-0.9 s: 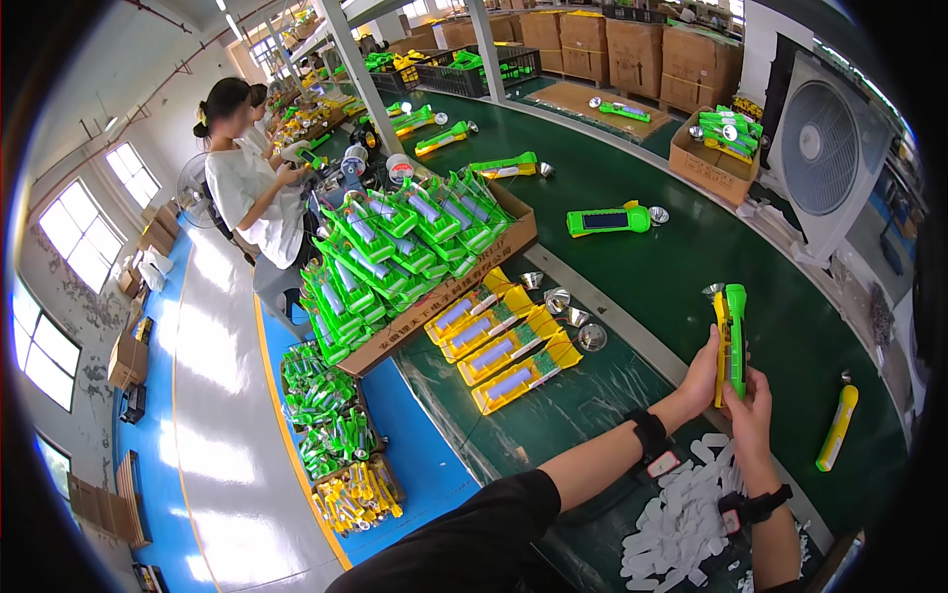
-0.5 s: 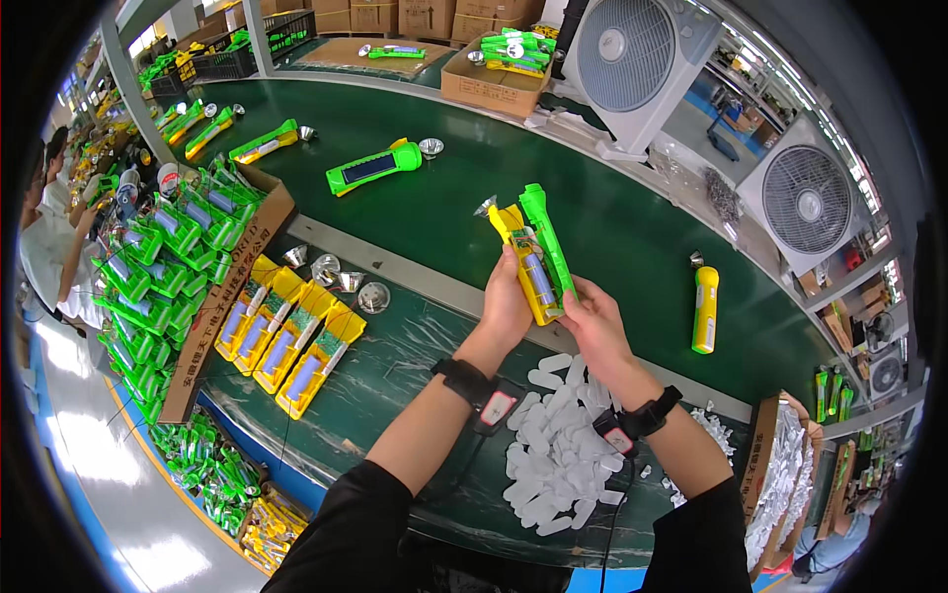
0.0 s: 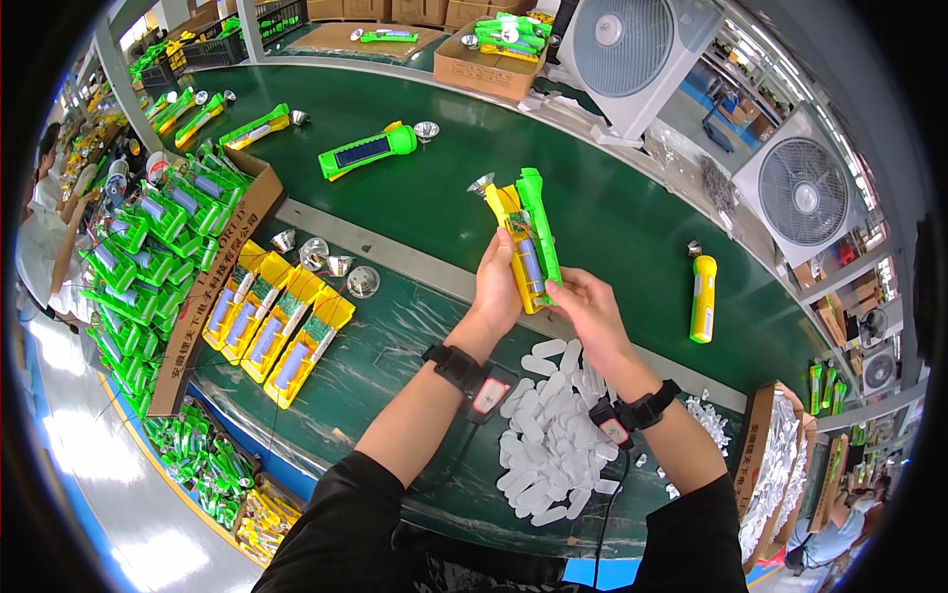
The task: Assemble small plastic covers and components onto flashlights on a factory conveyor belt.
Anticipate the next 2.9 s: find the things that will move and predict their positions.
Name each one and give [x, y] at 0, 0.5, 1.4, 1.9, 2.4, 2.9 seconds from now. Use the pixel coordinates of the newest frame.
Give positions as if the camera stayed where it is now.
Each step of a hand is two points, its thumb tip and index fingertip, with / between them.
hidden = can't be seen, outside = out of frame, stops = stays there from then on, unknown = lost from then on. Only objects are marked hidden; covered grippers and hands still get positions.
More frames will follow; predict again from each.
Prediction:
green and yellow flashlight with open casing: [524, 246] [539, 248] [545, 251] [524, 237] [529, 237] [534, 241]
right hand: [550, 284]/[547, 274] [569, 288]/[558, 279] [572, 278]/[570, 277] [553, 302]/[566, 279] [559, 301]/[558, 284] [575, 281]/[581, 256]

